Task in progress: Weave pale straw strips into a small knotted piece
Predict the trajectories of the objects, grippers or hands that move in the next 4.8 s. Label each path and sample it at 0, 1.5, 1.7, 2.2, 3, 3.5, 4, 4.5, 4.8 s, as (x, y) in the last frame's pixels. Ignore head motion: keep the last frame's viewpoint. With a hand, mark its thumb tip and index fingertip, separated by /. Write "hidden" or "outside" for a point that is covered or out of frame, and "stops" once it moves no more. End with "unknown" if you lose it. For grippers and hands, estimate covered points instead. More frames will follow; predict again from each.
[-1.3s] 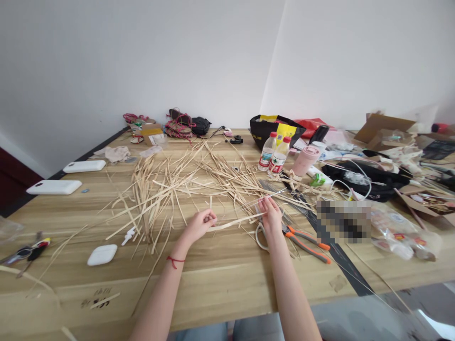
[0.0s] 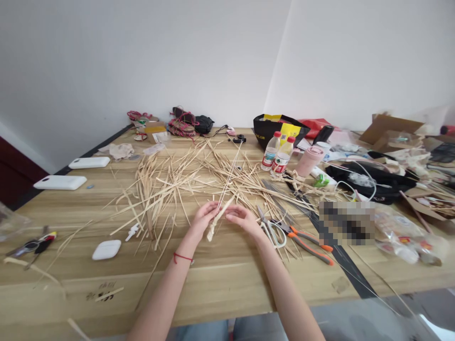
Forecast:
small knotted straw piece with long tails: (213, 227) (227, 224) (227, 224) (225, 224) (225, 222) (225, 224) (230, 222) (231, 213) (230, 211)
right hand: (229, 218)/(227, 209) (223, 222)/(226, 215) (223, 222)/(226, 215) (222, 223)/(223, 217) (223, 219)/(225, 216) (223, 219)/(220, 221) (222, 222)/(221, 215) (226, 217)/(225, 209) (225, 215)/(224, 208)

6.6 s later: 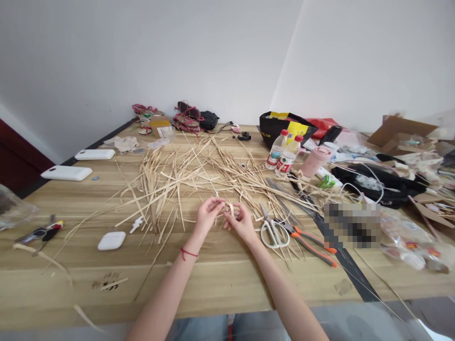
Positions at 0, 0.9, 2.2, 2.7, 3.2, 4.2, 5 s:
small knotted straw piece with long tails: (230, 211) (226, 226) (220, 222) (219, 220) (224, 221) stops
left hand: (224, 205)/(223, 203) (220, 205)/(220, 201) (213, 201)/(212, 199) (215, 200)/(209, 196) (217, 200)/(214, 196) stops
right hand: (226, 215)/(230, 207) (232, 221)/(226, 220) (255, 207)/(280, 193) (251, 206)/(253, 193) (224, 218)/(227, 220) (226, 219)/(230, 218) (229, 219)/(229, 219)

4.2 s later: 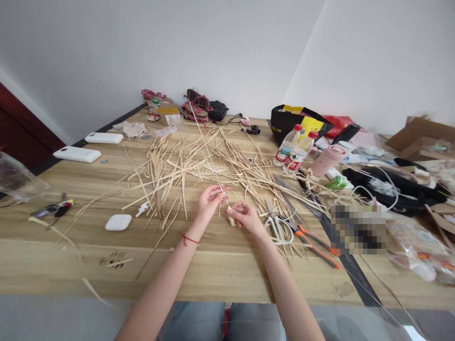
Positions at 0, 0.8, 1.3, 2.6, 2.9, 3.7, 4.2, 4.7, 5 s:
left hand: (225, 194)/(222, 188) (223, 192)/(220, 186) (227, 195)/(224, 189) (225, 194)/(221, 190) (226, 194)/(222, 190) (222, 192)/(218, 187) (214, 188)/(210, 183) (222, 192)/(219, 187) (222, 192)/(219, 187)

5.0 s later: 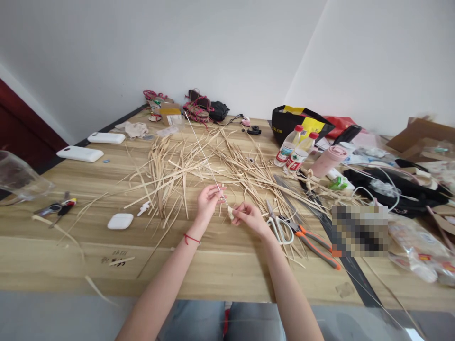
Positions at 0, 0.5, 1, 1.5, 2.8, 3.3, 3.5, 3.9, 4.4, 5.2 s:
small knotted straw piece with long tails: (230, 212) (233, 207) (235, 205) stops
left hand: (223, 192)/(220, 187) (235, 203)/(230, 185) (238, 206)/(237, 193) (236, 202)/(236, 200) (237, 204)/(237, 200) (237, 205)/(238, 200) (237, 205)/(238, 201) (238, 208)/(240, 199) (233, 203)/(234, 196) (235, 203)/(235, 201)
right hand: (233, 212)/(237, 214) (237, 207)/(242, 211) (239, 205)/(244, 209) (239, 205)/(245, 209) (240, 207)/(238, 204) (238, 209)/(239, 206) (237, 208)/(239, 206) (239, 207)/(239, 200) (241, 205)/(238, 199) (238, 209)/(236, 201)

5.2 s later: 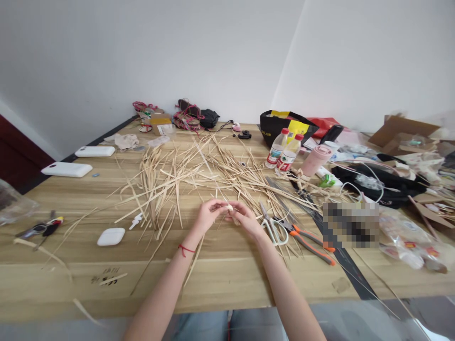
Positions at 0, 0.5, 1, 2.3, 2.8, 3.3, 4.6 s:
right hand: (231, 214)/(229, 206) (233, 210)/(232, 209) (232, 206)/(232, 210) stops

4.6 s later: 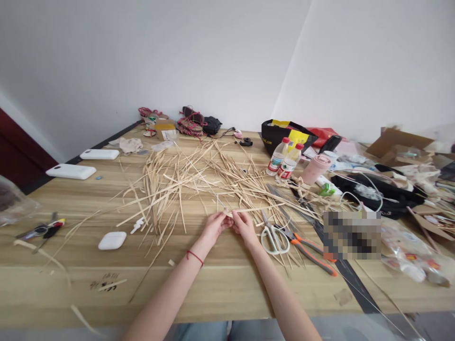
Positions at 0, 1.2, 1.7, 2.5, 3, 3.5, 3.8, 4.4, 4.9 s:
small knotted straw piece with long tails: (228, 214) (232, 214) (231, 214) (232, 215) (236, 214) (234, 212) (233, 212) (237, 211) (235, 213)
left hand: (229, 212)/(231, 215) (232, 212)/(230, 215) (233, 215)/(231, 214) (233, 216)/(231, 212) (236, 217)/(231, 216) (231, 219)/(231, 218) (230, 218)/(232, 217) (222, 218)/(226, 213) (235, 218)/(235, 217)

